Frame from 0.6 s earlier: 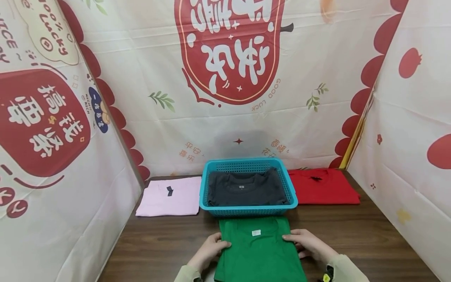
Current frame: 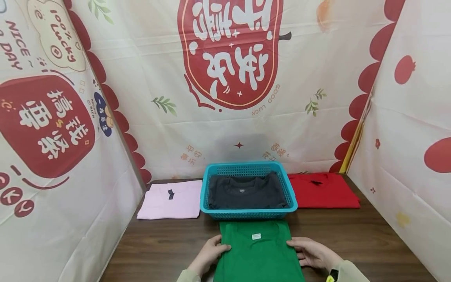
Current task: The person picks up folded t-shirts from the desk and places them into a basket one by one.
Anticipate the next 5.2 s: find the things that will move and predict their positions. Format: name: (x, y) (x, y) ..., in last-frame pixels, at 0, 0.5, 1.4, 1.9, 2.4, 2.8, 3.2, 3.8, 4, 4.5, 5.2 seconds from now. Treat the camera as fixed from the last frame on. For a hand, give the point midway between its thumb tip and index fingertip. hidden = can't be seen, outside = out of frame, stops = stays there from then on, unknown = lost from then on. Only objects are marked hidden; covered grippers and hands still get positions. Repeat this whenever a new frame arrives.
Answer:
folded green t-shirt: (257, 255) (257, 255) (257, 255) (258, 254) (257, 252) (257, 250) (256, 250) (255, 242) (256, 240) (254, 230) (253, 218)
left hand: (237, 243) (236, 244) (235, 244) (234, 242) (234, 240) (232, 238) (230, 236) (229, 227) (229, 226) (228, 217) (229, 207)
right hand: (292, 242) (290, 245) (292, 244) (293, 241) (294, 239) (294, 238) (294, 236) (293, 229) (292, 226) (291, 217) (291, 205)

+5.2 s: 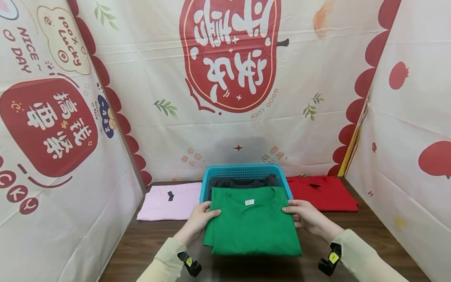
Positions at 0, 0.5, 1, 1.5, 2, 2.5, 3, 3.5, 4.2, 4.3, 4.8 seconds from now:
folded green t-shirt: (252, 219) (251, 211) (251, 204) (248, 198) (247, 193) (247, 189) (247, 185) stops
left hand: (227, 208) (228, 201) (229, 194) (227, 188) (227, 185) (226, 181) stops
right hand: (288, 206) (288, 198) (287, 192) (286, 185) (283, 181) (281, 178) (283, 173) (282, 172) (279, 175) stops

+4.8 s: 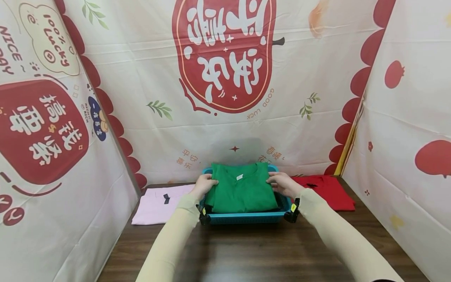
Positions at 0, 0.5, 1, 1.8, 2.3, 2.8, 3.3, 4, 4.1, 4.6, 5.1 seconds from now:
folded green t-shirt: (241, 188) (242, 190) (241, 192) (242, 194) (242, 195) stops
left hand: (225, 180) (227, 182) (227, 184) (228, 189) (227, 190) (227, 193) (224, 191) (220, 185) (218, 181) (202, 174) (169, 187)
right hand: (275, 177) (274, 179) (272, 182) (271, 184) (271, 184) (273, 184) (274, 184) (275, 177) (273, 175) (244, 181) (204, 202)

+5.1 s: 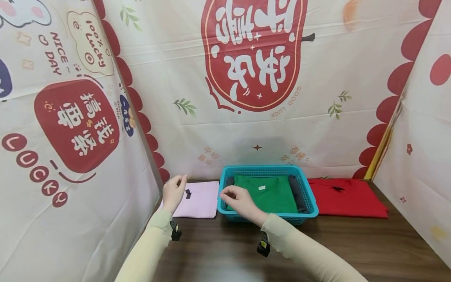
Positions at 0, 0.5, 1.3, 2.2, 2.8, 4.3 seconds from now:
folded pink t-shirt: (189, 200) (189, 200) (189, 200) (189, 202) (189, 202) (190, 214)
left hand: (193, 180) (187, 190) (189, 211) (190, 215) (190, 217) (188, 232)
right hand: (227, 197) (209, 222) (212, 225) (215, 230) (216, 231) (218, 249)

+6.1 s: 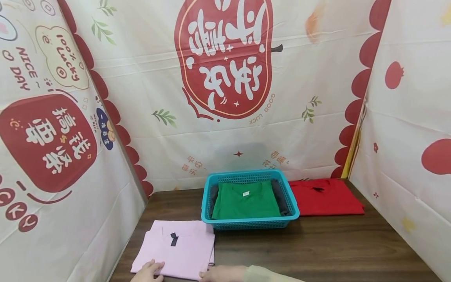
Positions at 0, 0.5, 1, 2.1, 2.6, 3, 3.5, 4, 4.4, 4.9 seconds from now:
folded pink t-shirt: (175, 248) (175, 253) (175, 255) (178, 257) (184, 261) (191, 262) (206, 263) (221, 262) (233, 261) (248, 261)
right hand: (208, 280) outside (207, 278) (201, 276) (208, 280) (214, 278) (233, 277) (248, 274) (261, 271) (279, 267)

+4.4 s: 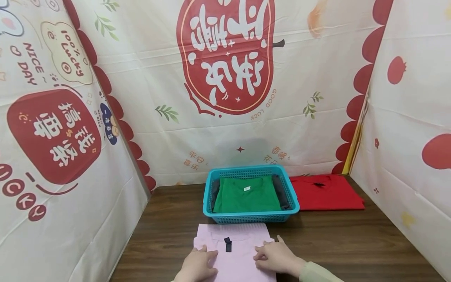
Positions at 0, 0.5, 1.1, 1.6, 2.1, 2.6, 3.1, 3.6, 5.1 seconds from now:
folded pink t-shirt: (234, 254) (249, 254) (259, 254) stops
left hand: (225, 263) (239, 265) (248, 264) (222, 240) (226, 248) (230, 250) (236, 247) (235, 246) (230, 248)
right hand: (262, 263) (278, 259) (288, 256) (305, 236) (302, 242) (297, 245) unknown

